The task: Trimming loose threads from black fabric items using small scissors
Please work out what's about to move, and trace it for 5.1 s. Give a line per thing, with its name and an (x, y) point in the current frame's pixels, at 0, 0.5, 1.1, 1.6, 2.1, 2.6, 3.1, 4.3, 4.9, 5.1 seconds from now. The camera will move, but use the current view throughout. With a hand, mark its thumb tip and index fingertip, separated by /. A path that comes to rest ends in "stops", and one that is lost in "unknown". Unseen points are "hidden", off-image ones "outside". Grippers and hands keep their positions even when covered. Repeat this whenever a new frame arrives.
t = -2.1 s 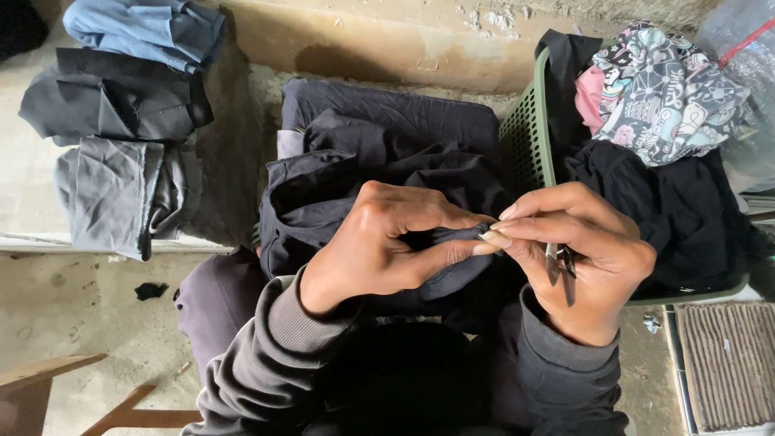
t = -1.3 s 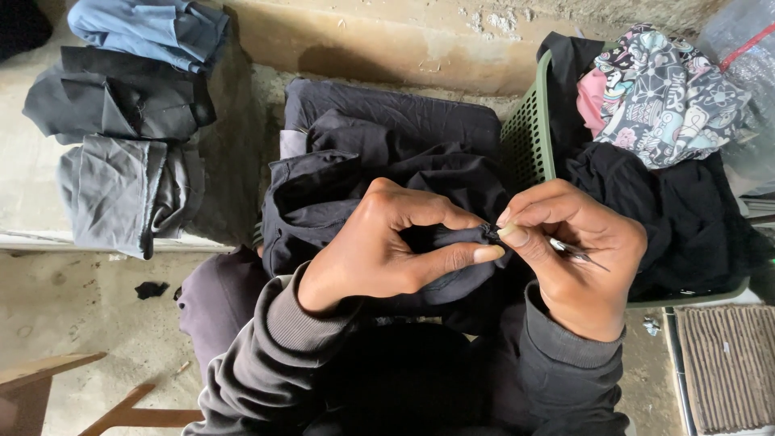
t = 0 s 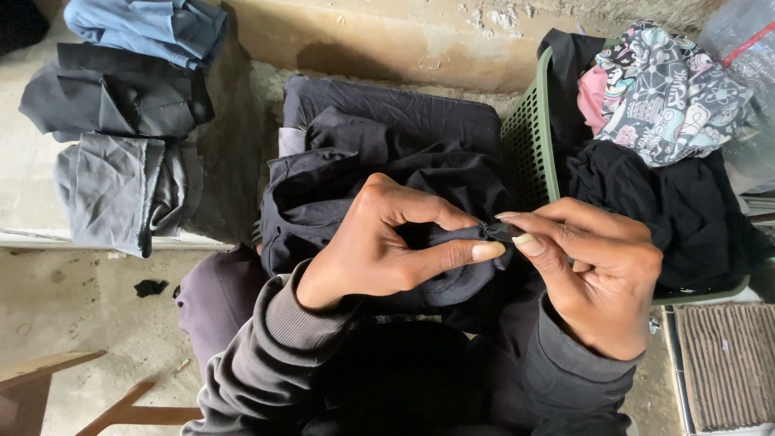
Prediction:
black fabric garment: (394, 200) (395, 199) (396, 203) (392, 202) (401, 204) (397, 206) (396, 208) (410, 212) (401, 211) (402, 211)
small metal thread scissors: (512, 233) (509, 235) (535, 242) (637, 187) (571, 252) (578, 223) (576, 221) (576, 247) (551, 259) (539, 278)
left hand: (489, 253)/(485, 241) (492, 253)/(488, 241) (482, 257)/(490, 233) (485, 236)/(484, 212) (480, 215)/(494, 198) (503, 208)/(462, 186) (517, 245)/(483, 191) (433, 174)/(439, 164) (464, 183)/(476, 213) (462, 182)/(474, 195)
right hand: (516, 232)/(509, 215) (519, 228)/(510, 220) (489, 249)/(495, 206) (576, 159)/(584, 164) (494, 229)/(517, 197) (526, 177)/(540, 190) (526, 180)/(542, 184) (560, 174)/(560, 178) (539, 188)/(542, 197) (522, 195)/(524, 207)

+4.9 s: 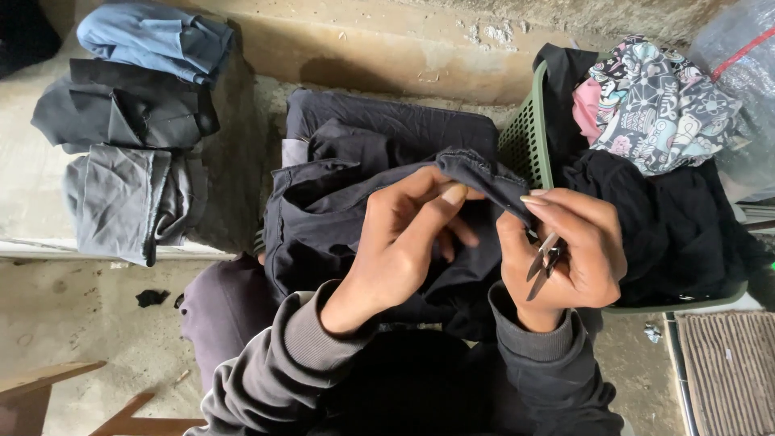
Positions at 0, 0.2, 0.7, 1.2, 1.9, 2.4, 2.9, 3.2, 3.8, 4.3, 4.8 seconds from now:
small metal thread scissors: (544, 262) (532, 279) (542, 282) (529, 234) (521, 234) (520, 234) (518, 232) (517, 235) (529, 232) (523, 228) (551, 240)
left hand: (459, 189)/(471, 217) (456, 187)/(469, 199) (464, 214)/(459, 228) (487, 237)/(477, 250) (493, 246)/(477, 253) (491, 246)/(473, 254) (490, 245)/(471, 256) (492, 249)/(475, 260) (488, 243)/(471, 250) (481, 241)/(468, 224) (479, 237)/(449, 235)
right hand: (531, 194)/(534, 202) (515, 201)/(516, 212) (500, 224)/(522, 219) (531, 245)/(535, 209) (529, 244)/(526, 219) (531, 242)/(526, 220) (526, 240)/(525, 214) (524, 242)/(524, 216) (534, 240)/(536, 217) (522, 239)/(531, 209) (522, 241)/(525, 179)

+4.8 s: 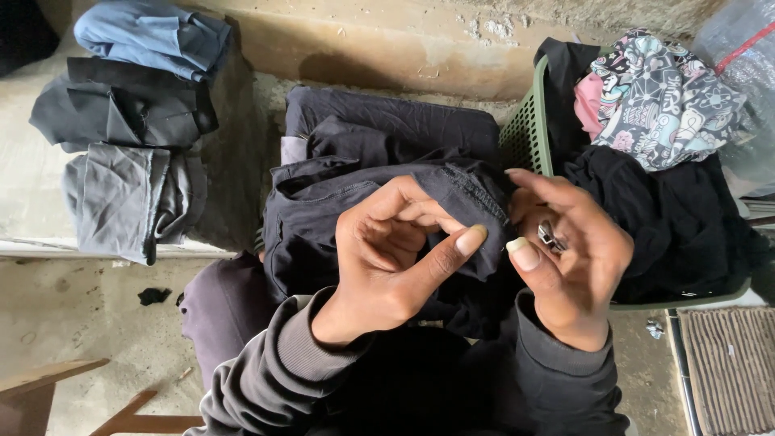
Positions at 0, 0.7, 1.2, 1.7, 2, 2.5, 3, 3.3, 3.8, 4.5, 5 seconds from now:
small metal thread scissors: (550, 237) (567, 256) (588, 239) (567, 237) (555, 217) (531, 215) (548, 231) (580, 235) (529, 255) (502, 236) (538, 229)
left hand: (477, 236)/(446, 234) (486, 242)/(466, 234) (485, 215)/(473, 179) (473, 212)/(433, 165) (448, 201)/(399, 138) (430, 190)/(369, 114) (475, 229)/(400, 113) (479, 232)/(408, 114) (479, 231)/(402, 111) (429, 191)/(364, 87) (403, 151)/(432, 143)
right hand: (520, 239)/(523, 176) (497, 236)/(523, 199) (528, 196)/(530, 202) (509, 203)/(514, 205) (509, 197)/(495, 194) (485, 215)/(482, 200) (499, 197)/(506, 173) (522, 186)/(521, 191) (492, 206)/(496, 199) (446, 242)/(459, 216) (476, 207)/(493, 223)

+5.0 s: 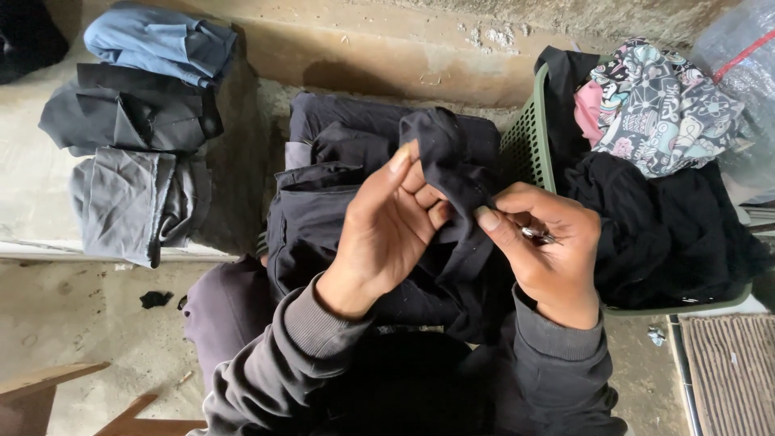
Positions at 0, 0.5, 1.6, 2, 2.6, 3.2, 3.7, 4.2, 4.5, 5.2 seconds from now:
black fabric garment: (406, 218) (413, 218) (401, 242) (405, 245) (415, 223) (409, 221) (422, 198) (397, 200) (396, 204) (406, 185)
small metal thread scissors: (538, 234) (547, 240) (508, 247) (562, 195) (549, 111) (551, 202) (568, 116) (439, 159) (458, 135) (510, 108)
left hand: (406, 157)/(434, 149) (428, 167)/(415, 146) (428, 185)/(399, 108) (488, 243)/(469, 213) (473, 222)/(464, 253) (431, 166)/(442, 189) (468, 207)/(470, 186) (399, 121)/(397, 104) (393, 120)/(389, 119) (439, 210)/(437, 187)
right hand: (477, 212)/(494, 228) (484, 213)/(496, 216) (448, 239)/(458, 239) (492, 164)/(511, 167) (487, 86)/(486, 93) (482, 182)/(498, 188) (504, 88)/(512, 97) (411, 160)/(417, 152) (418, 134)/(426, 137) (472, 92)/(473, 102)

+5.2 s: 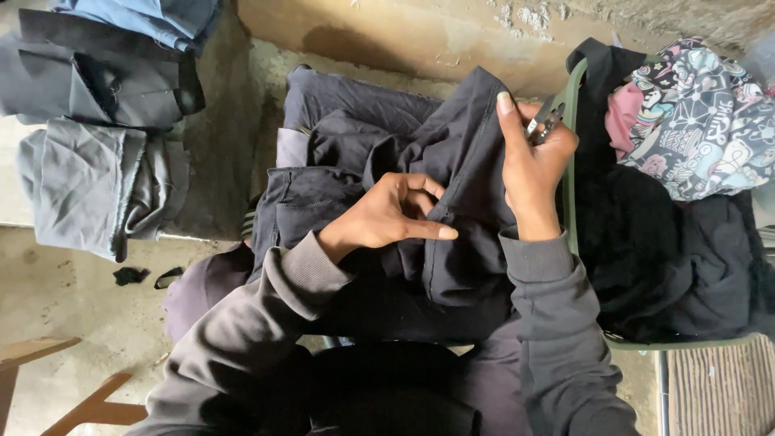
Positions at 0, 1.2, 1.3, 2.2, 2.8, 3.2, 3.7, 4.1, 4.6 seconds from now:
black fabric garment: (412, 200) (423, 221) (427, 214) (435, 199) (434, 203) (438, 205) (437, 203) (438, 205) (441, 199)
small metal thread scissors: (544, 122) (579, 169) (591, 161) (608, 183) (601, 219) (613, 230) (612, 236) (589, 247) (592, 168)
left hand: (449, 236)/(448, 208) (491, 128)/(494, 137) (488, 137)/(494, 139) (519, 140)/(480, 154) (521, 153)/(527, 145) (512, 171)/(527, 161) (521, 162)/(498, 178) (535, 159)/(493, 176) (534, 151)/(478, 183)
right hand: (501, 98)/(501, 108) (527, 126)/(536, 119) (540, 119)/(546, 112) (555, 139)/(552, 118) (535, 152)/(556, 135) (545, 165)/(553, 147) (549, 154)/(560, 159) (559, 151)/(568, 157) (619, 178)/(580, 132)

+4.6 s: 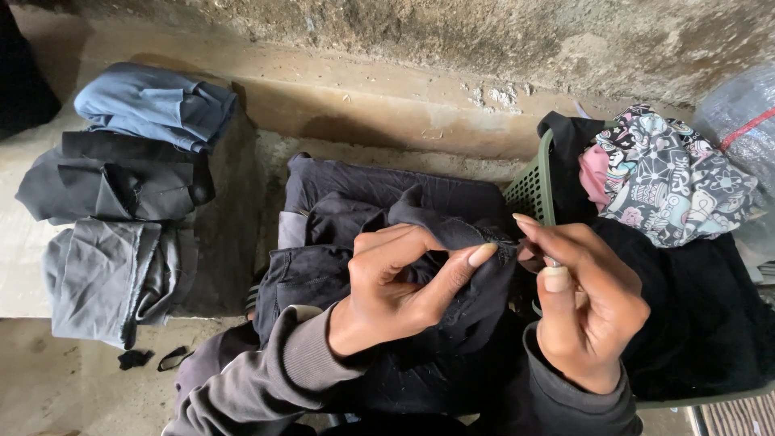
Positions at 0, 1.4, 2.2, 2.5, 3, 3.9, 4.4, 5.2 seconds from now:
black fabric garment: (412, 293) (407, 295) (411, 295) (413, 289) (410, 279) (416, 278) stops
small metal thread scissors: (541, 257) (517, 251) (524, 238) (549, 253) (572, 251) (542, 242) (589, 247) (566, 226)
left hand: (487, 248)/(443, 277) (485, 257)/(455, 274) (474, 237)/(446, 262) (469, 230)/(447, 256) (446, 197)/(432, 223) (454, 204)/(463, 180) (467, 211)/(473, 182) (472, 221)/(476, 232)
right hand: (561, 269)/(529, 224) (538, 250)/(521, 242) (541, 243)/(522, 224) (534, 253)/(523, 213) (558, 208)/(541, 245) (489, 234)/(486, 210) (531, 207)/(535, 220) (519, 187)/(515, 187)

